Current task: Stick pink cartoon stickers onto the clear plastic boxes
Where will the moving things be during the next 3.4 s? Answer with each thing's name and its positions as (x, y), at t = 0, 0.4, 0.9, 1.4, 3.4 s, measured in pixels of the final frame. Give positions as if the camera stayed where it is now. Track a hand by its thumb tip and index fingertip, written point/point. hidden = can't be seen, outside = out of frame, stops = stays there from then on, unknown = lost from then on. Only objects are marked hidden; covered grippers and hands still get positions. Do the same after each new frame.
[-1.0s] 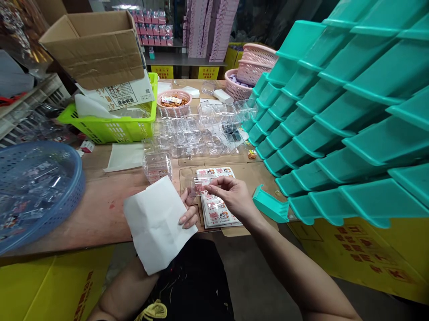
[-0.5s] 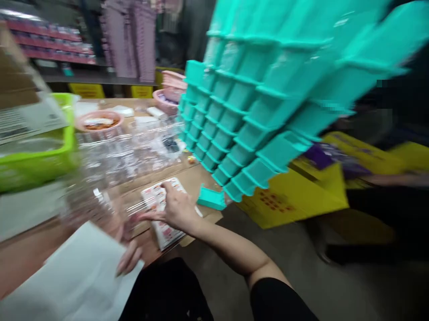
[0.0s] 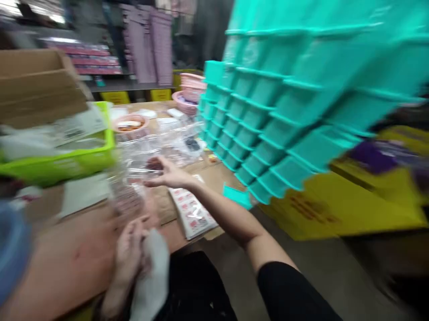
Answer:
white-backed cartoon sticker sheet: (151, 272) (143, 267) (145, 246) (162, 231) (160, 213)
clear plastic box: (141, 169) (118, 186) stops
left hand: (140, 222)/(148, 218) (122, 223)/(129, 215) (129, 211)/(127, 204) (150, 213)/(146, 200) (171, 165)/(173, 176)
right hand: (143, 184)/(145, 161) (124, 194)/(116, 171) (136, 227)/(139, 212) (174, 225)/(168, 201) (177, 173)/(199, 145)

